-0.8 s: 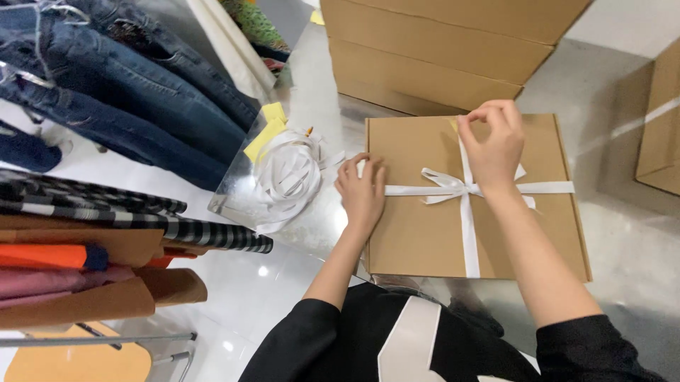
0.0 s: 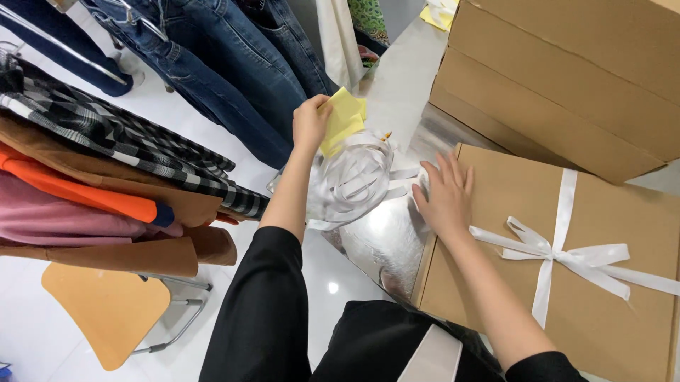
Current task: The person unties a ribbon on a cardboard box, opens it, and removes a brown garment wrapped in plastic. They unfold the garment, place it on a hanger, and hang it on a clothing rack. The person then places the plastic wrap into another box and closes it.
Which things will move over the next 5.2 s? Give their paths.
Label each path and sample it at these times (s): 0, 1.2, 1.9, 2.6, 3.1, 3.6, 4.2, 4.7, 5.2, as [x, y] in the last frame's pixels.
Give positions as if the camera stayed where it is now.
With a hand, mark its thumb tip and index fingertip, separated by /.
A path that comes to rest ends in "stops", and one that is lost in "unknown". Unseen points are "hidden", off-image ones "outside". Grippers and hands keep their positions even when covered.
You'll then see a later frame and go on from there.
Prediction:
white ribbon: [556, 255] [556, 255] [549, 261] [574, 310] [590, 353] [594, 361] [570, 306] [610, 344] [591, 293]
left hand: [330, 108]/[333, 101] [419, 159]/[417, 158] [503, 279]/[496, 273] [434, 374]/[428, 374] outside outside outside outside [560, 359]/[563, 345]
right hand: [414, 186]/[423, 165] [452, 183]/[452, 172] [564, 277]/[573, 281] [573, 337]/[579, 338] outside outside [528, 318]/[534, 316] outside outside

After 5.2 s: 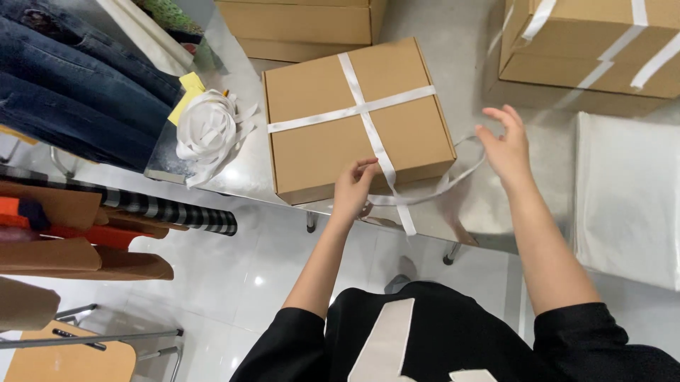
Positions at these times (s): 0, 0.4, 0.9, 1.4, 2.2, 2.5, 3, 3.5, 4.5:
flat brown cardboard box: [357, 119] [357, 119] [357, 119] [357, 119] [357, 115] [361, 117] [387, 114] [426, 152] [424, 137]
white ribbon: [363, 109] [365, 105] [367, 102] [349, 89] [274, 32] [274, 32] [274, 32] [403, 102] [260, 208]
left hand: [373, 166]/[376, 158] [354, 106]/[351, 101] [382, 95]/[380, 90] [372, 82]/[371, 86] [294, 144]/[275, 140] [284, 146]/[277, 154] [323, 157]/[293, 135] [419, 140]/[410, 123] [194, 227]/[202, 213]
right hand: [477, 127]/[484, 110] [392, 132]/[396, 117] [394, 135]/[397, 122] [394, 132]/[395, 118] [426, 130]/[433, 111] [430, 140]/[464, 147] [424, 143]/[461, 154] [493, 144]/[516, 143] [493, 155]/[482, 159]

